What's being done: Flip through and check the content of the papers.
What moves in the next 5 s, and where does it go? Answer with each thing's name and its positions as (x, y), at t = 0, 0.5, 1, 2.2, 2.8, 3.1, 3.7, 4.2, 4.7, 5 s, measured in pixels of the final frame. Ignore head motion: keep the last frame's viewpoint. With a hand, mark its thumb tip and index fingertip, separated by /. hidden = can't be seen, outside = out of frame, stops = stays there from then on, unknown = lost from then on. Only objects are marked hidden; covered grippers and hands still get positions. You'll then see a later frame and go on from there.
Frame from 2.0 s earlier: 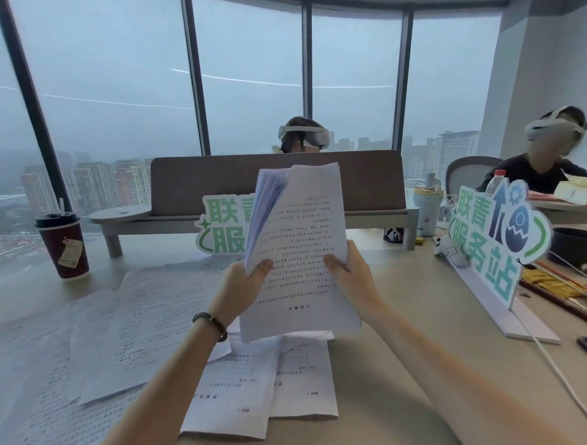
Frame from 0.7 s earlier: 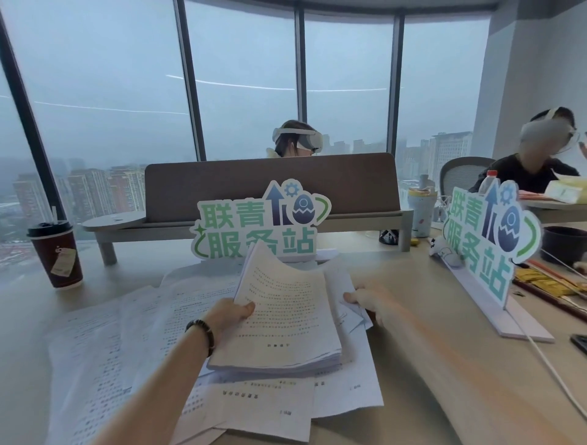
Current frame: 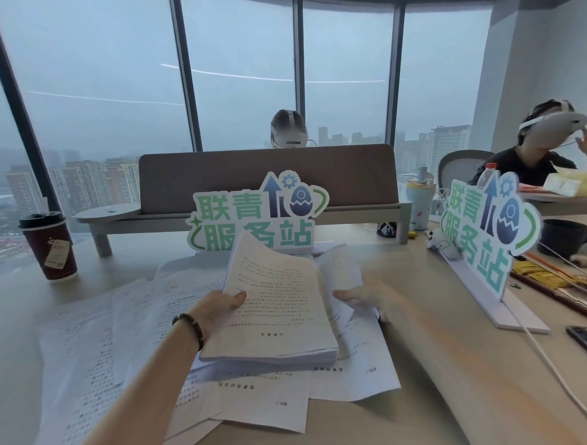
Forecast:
thick stack of printed papers: (273, 303) (274, 301) (273, 297) (281, 310) (234, 312) (240, 295) (247, 290) (261, 291) (271, 284) (280, 280)
bunch of loose printed sheets: (350, 317) (352, 315) (354, 311) (361, 296) (315, 278) (311, 309) (303, 297) (298, 285) (301, 273) (308, 273)
left hand: (248, 296)/(248, 302) (249, 295)/(250, 301) (247, 293)/(249, 296) (252, 302)/(254, 306) (250, 275)/(253, 285) (252, 283)/(260, 289) (254, 294)/(257, 294) (242, 287)/(242, 288) (238, 278)/(242, 278) (244, 274)/(250, 277)
right hand: (326, 297)/(342, 296) (334, 317)/(338, 277) (361, 313)/(342, 289) (344, 230)/(341, 240) (343, 239)/(342, 249) (342, 281)/(349, 284) (344, 283)/(348, 290) (336, 300)/(337, 294) (333, 284)/(335, 281) (344, 276)/(344, 275)

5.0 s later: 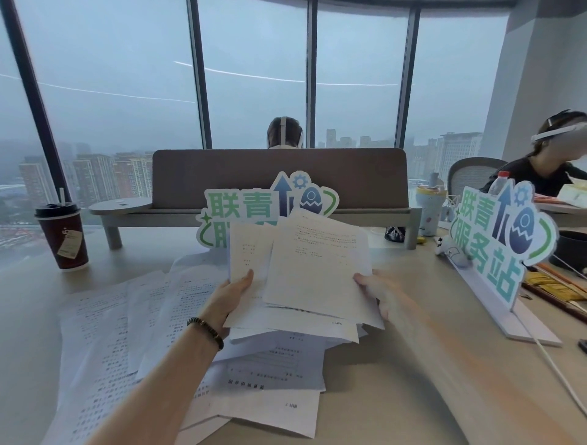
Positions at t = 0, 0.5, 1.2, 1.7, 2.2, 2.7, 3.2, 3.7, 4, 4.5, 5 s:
thick stack of printed papers: (289, 280) (292, 280) (299, 280) (300, 235) (298, 238) (297, 248) (297, 251) (297, 257) (287, 274) (268, 301) (297, 307)
bunch of loose printed sheets: hidden hidden hidden hidden hidden hidden hidden hidden hidden (329, 297) (355, 302)
left hand: (254, 272)/(259, 275) (244, 272)/(247, 274) (267, 280)/(268, 273) (265, 257)/(268, 246) (270, 260)/(272, 254) (266, 259)/(273, 253) (274, 266)/(275, 263) (270, 257)/(274, 261) (256, 270)/(261, 277) (242, 293)/(236, 305) (271, 293)/(263, 304)
right hand: (352, 278)/(353, 277) (352, 283)/(352, 285) (334, 281)/(329, 271) (333, 255)/(339, 231) (333, 198)/(369, 154) (331, 175)/(328, 146) (325, 188)/(340, 135) (319, 248)/(332, 241) (324, 255)/(320, 266) (335, 289)/(342, 277) (344, 303)/(353, 291)

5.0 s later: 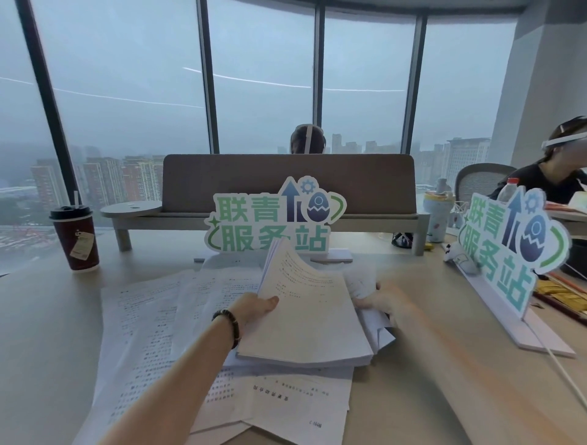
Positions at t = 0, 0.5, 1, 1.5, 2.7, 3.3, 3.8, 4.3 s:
thick stack of printed papers: (305, 312) (283, 307) (293, 306) (292, 307) (270, 301) (255, 291) (257, 285) (280, 294)
bunch of loose printed sheets: (362, 307) (353, 305) (360, 306) (359, 310) (366, 274) (320, 314) (309, 309) (307, 302)
left hand: (279, 297)/(271, 308) (257, 297)/(258, 304) (269, 296)/(266, 303) (267, 296)/(268, 302) (264, 290)/(268, 298) (281, 307)/(282, 303) (263, 291)/(267, 295) (266, 285)/(267, 285)
right hand: (352, 309)/(361, 297) (363, 301)/(366, 299) (364, 297)/(369, 295) (359, 287)/(364, 288) (367, 173)/(354, 183) (367, 264)/(371, 269) (368, 272)/(365, 277) (352, 292)/(347, 286)

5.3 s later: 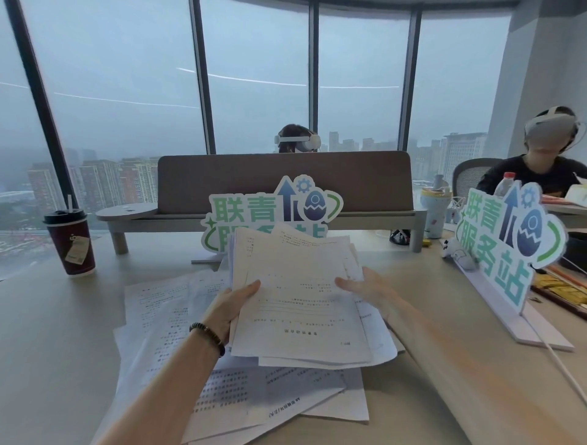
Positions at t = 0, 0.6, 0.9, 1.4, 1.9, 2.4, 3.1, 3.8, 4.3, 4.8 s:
thick stack of printed papers: (298, 295) (302, 296) (304, 295) (306, 291) (306, 268) (310, 267) (303, 239) (298, 227) (299, 244) (298, 245)
left hand: (261, 285)/(264, 288) (261, 281)/(265, 285) (267, 287)/(269, 288) (273, 280)/(276, 282) (272, 274)/(274, 269) (278, 282)/(274, 260) (269, 262)/(271, 254) (268, 253)/(271, 252) (271, 266)/(275, 264) (269, 266)/(274, 262)
right hand: (333, 280)/(336, 274) (349, 273)/(349, 277) (345, 274)/(346, 276) (344, 269)/(348, 277) (341, 260)/(346, 243) (341, 258)/(342, 238) (337, 240)/(345, 226) (330, 225)/(336, 213) (331, 252)/(339, 241) (330, 184)/(369, 124)

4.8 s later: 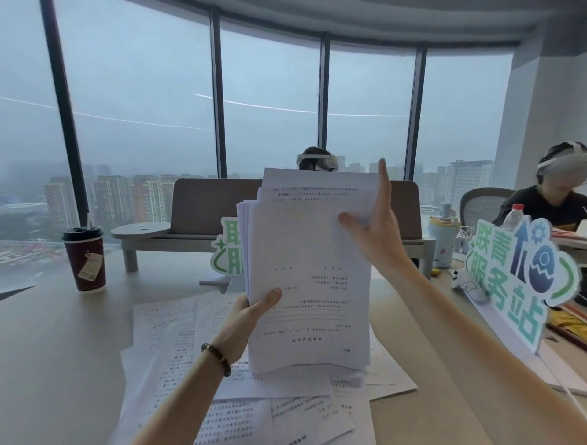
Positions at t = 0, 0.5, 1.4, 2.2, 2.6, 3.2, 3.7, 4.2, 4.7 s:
thick stack of printed papers: (309, 273) (308, 281) (308, 284) (306, 289) (281, 311) (297, 337) (281, 320) (292, 337) (294, 334)
bunch of loose printed sheets: hidden hidden hidden hidden (348, 330) (368, 334) (360, 323) (362, 318) (367, 330)
left hand: (280, 293)/(284, 288) (277, 289)/(287, 285) (287, 302)/(286, 302) (279, 290)/(280, 302) (254, 308)/(254, 317) (273, 332)/(268, 336) (255, 312)/(257, 318) (266, 328)/(266, 334) (266, 323)/(271, 330)
right hand: (342, 214)/(381, 160) (347, 205)/(340, 177) (334, 279)/(334, 277) (332, 297)/(336, 289) (354, 308)/(362, 317) (357, 332)/(376, 313) (372, 335)/(370, 323) (364, 302)/(370, 310) (380, 319)/(387, 322)

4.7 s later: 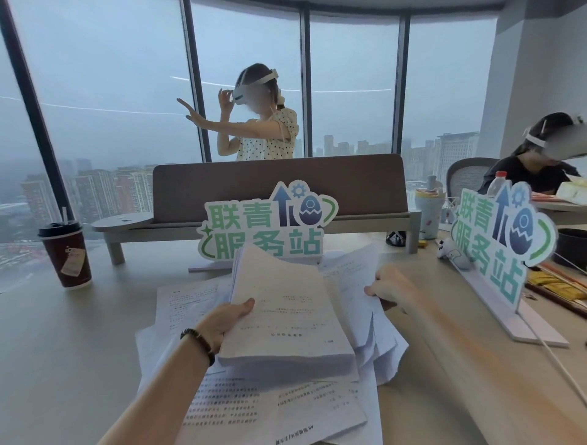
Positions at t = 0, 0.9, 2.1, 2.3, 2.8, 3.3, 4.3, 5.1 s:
thick stack of printed papers: (284, 312) (289, 317) (290, 314) (256, 324) (250, 293) (257, 278) (289, 295) (299, 294)
bunch of loose printed sheets: (356, 303) (354, 287) (343, 228) (325, 251) (316, 302) (317, 304) (312, 298) (306, 297)
left hand: (256, 304)/(261, 310) (262, 310)/(267, 319) (260, 307)/(261, 314) (260, 304)/(263, 313) (271, 302)/(274, 307) (262, 300)/(268, 305) (258, 293)/(265, 300) (252, 278)/(265, 291)
right hand: (368, 291)/(374, 294) (349, 288)/(359, 280) (329, 174)/(335, 173) (335, 172)/(339, 171) (343, 259)/(355, 258) (371, 270)/(374, 265) (350, 278)/(348, 275) (335, 279)/(332, 272)

